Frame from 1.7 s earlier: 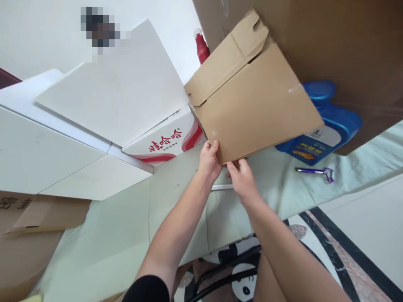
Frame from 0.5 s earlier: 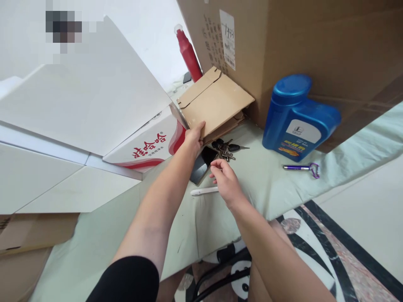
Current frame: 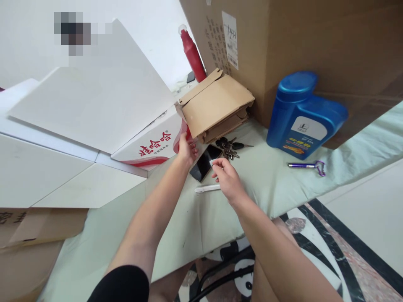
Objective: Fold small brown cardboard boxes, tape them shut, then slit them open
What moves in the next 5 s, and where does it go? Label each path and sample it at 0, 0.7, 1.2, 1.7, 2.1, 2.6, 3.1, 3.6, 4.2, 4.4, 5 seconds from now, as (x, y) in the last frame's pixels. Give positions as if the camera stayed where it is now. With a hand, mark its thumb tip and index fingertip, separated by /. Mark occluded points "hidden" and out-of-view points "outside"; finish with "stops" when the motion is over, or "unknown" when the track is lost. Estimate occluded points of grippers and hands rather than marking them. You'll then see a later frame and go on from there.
small brown cardboard box: (215, 101) (215, 101) (215, 101) (215, 101) (215, 101) (215, 101) (206, 102) (196, 98) stops
stack of flattened brown boxes: (225, 126) (225, 126) (225, 126) (225, 126) (225, 126) (225, 126) (219, 121) (198, 121) stops
left hand: (186, 131)/(193, 140) (160, 214)/(152, 225) (117, 232)/(119, 245) (90, 255)/(91, 271) (105, 240)/(106, 251) (168, 183)/(163, 194) (216, 140)/(217, 144) (209, 139)/(210, 145) (147, 198)/(161, 196) (123, 223)/(139, 217) (85, 255)/(87, 258)
right hand: (213, 165)/(212, 166) (190, 194)/(195, 197) (180, 215)/(188, 214) (156, 219)/(167, 214) (204, 168)/(209, 165) (228, 142)/(229, 142) (224, 128)/(227, 129) (214, 125)/(216, 117) (209, 144)/(211, 138) (183, 166)/(182, 159) (87, 237)/(92, 229)

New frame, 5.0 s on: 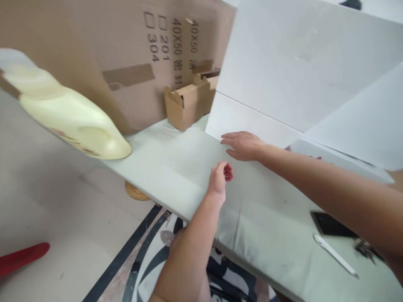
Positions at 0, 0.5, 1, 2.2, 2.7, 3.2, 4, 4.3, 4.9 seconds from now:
small brown cardboard box: (188, 104) (186, 109) (192, 114) (299, 216) (306, 219) (303, 215) (296, 210) (296, 213) (290, 213)
left hand: (226, 163)/(228, 168) (197, 156)/(198, 160) (198, 157)/(198, 162) (281, 185)/(276, 177) (292, 184)/(279, 171) (307, 195)/(301, 187) (315, 202)/(299, 201) (315, 203)/(295, 199) (307, 203)/(296, 179)
right hand: (227, 149)/(220, 143) (178, 107)/(180, 102) (200, 119)/(200, 121) (372, 243)/(375, 251) (379, 243)/(372, 227) (375, 239)/(367, 226) (358, 232)/(359, 227) (347, 227)/(355, 219) (373, 235)/(360, 245)

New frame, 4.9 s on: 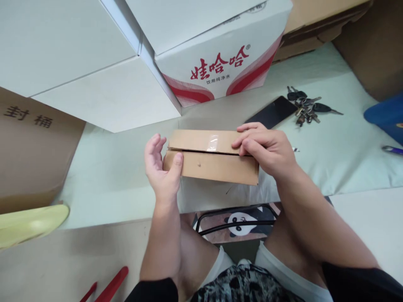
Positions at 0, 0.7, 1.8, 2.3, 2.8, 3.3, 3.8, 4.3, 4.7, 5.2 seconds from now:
small brown cardboard box: (213, 155) (212, 154) (214, 155) (219, 162) (218, 157) (213, 158) stops
white utility knife: (295, 149) (295, 149) (295, 149) (295, 149) (295, 149) (295, 149) (273, 144) (279, 134) (264, 141) (271, 144)
left hand: (182, 155)/(160, 138) (170, 151)/(179, 141) (170, 145)/(182, 147) unknown
right hand: (241, 140)/(240, 157) (230, 158)/(224, 154) (249, 127)/(235, 125) (257, 141)/(249, 110) (245, 136)/(238, 121) (271, 126)/(269, 122) (269, 144)/(274, 144) (250, 136)/(254, 143) (247, 128)/(244, 140) (238, 152)/(257, 145)

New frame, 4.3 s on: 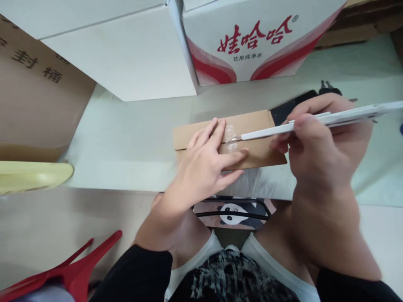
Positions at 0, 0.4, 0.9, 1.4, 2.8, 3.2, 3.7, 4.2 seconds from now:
white utility knife: hidden (254, 135) (267, 140) (271, 147) (269, 146) (267, 147) (268, 145) (274, 142)
right hand: (289, 114)/(288, 125) (289, 104)/(275, 121) (272, 130)/(289, 130) (263, 136)/(266, 136) (244, 143)/(245, 140) (236, 144)/(241, 144) (242, 137)/(245, 144) (253, 128)/(252, 141)

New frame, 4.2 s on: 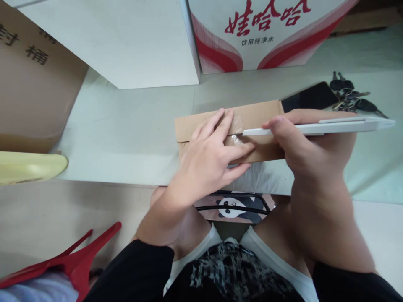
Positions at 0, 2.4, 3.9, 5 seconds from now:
small brown cardboard box: (230, 135) (233, 129) (226, 128) (227, 123)
white utility knife: (315, 128) hidden hidden (288, 145)
left hand: (247, 162)/(249, 144) (216, 140)/(211, 133) (138, 120)/(150, 132) (182, 163)/(153, 105)
right hand: (267, 118)/(265, 133) (293, 111)/(282, 124) (300, 113)/(295, 91) (293, 103)/(307, 96)

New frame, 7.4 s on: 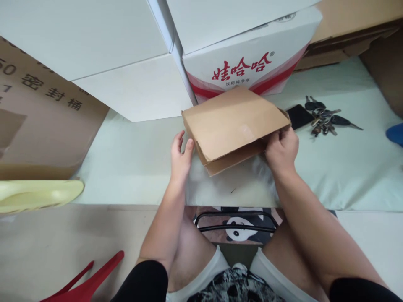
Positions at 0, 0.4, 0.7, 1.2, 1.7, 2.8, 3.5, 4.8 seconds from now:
small brown cardboard box: (234, 128) (230, 128) (226, 130) (237, 129) (233, 133) (298, 5) outside outside
right hand: (270, 126)/(266, 127) (262, 132)/(259, 128) (252, 144)/(255, 131) (263, 135)/(268, 124) (275, 128)/(264, 131) (362, 119)/(341, 102) (402, 100)/(401, 90) outside

